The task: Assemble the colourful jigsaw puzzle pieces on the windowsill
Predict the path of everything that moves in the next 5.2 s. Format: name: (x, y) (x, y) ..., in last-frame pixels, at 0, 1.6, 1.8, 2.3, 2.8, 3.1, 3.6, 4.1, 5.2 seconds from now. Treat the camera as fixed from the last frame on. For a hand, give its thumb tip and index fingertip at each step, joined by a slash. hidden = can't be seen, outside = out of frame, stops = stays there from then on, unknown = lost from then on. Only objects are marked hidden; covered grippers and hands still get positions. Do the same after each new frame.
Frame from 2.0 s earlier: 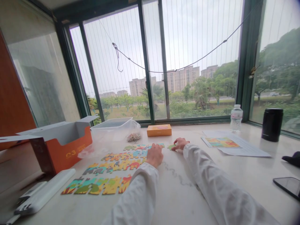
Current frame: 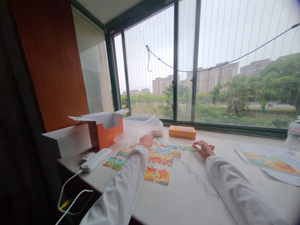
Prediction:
green corner puzzle piece: hidden (154, 135) (165, 136) (199, 149) (200, 153) (200, 154) (200, 154) (202, 155) (204, 157)
right hand: (193, 145)/(193, 146) (152, 137)/(156, 133) (166, 138)/(169, 135) (203, 150)/(202, 146) (207, 157)/(205, 152) (206, 157)/(205, 153) (207, 157)/(206, 155) (209, 158)/(208, 157) (211, 157)/(209, 156)

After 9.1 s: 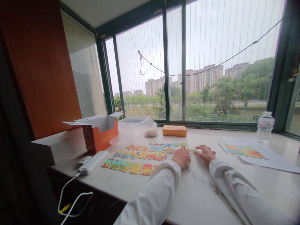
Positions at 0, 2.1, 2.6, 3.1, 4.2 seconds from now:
green and red puzzle piece: (153, 143) (153, 143) (152, 144) (153, 138) (204, 150)
left hand: (189, 155)/(189, 153) (150, 144)/(149, 142) (149, 145)/(150, 142) (153, 142)/(151, 136) (191, 150)/(196, 148)

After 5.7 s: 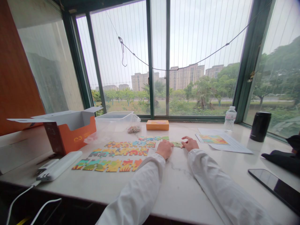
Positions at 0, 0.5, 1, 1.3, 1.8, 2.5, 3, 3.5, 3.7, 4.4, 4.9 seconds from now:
teal and red puzzle piece: (143, 139) (143, 139) (143, 139) (143, 139) (143, 139) (143, 139) (142, 140) (146, 129) (162, 131) (187, 143) (186, 146)
left hand: (169, 148)/(174, 146) (169, 148)/(174, 147) (169, 148)/(173, 147) (170, 148)/(173, 147) (148, 133)/(152, 132) (139, 144)/(142, 143) (138, 142)/(138, 140) (145, 133)/(146, 128) (149, 136)/(153, 132) (178, 149)/(180, 147) (176, 149)/(179, 149)
right hand: (183, 143)/(182, 140) (179, 143)/(180, 143) (179, 143)/(179, 143) (179, 143)/(178, 143) (181, 140)/(182, 142) (151, 140)/(152, 139) (143, 142)/(146, 138) (149, 131)/(151, 130) (164, 133)/(166, 129) (189, 142)/(189, 141) (185, 145)/(187, 142)

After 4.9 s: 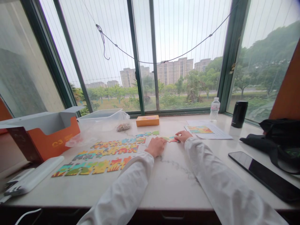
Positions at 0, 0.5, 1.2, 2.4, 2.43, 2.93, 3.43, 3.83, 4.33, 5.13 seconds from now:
blue puzzle piece: (141, 136) (141, 136) (141, 136) (141, 137) (141, 137) (155, 129) (171, 134) (184, 138) (181, 140) (181, 141)
left hand: (165, 142)/(168, 143) (164, 143)/(168, 143) (163, 142)/(166, 139) (136, 141)/(136, 137) (136, 140)/(136, 137) (134, 135)/(138, 126) (149, 136)/(154, 136) (168, 144)/(170, 144) (165, 145)/(169, 145) (157, 142)/(160, 141)
right hand: (175, 138)/(176, 135) (175, 138)/(178, 134) (175, 133)/(176, 132) (142, 138)/(143, 134) (142, 137)/(143, 133) (157, 127)/(158, 125) unknown

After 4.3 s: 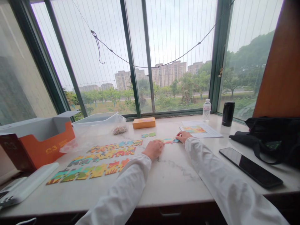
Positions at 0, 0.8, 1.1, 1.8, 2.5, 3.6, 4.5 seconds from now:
left hand: (162, 147)/(165, 146) (154, 144)/(157, 142) (151, 145)/(154, 142) (147, 143)/(150, 140) (141, 142)/(143, 138) (141, 142)/(143, 141) (142, 141)/(143, 139)

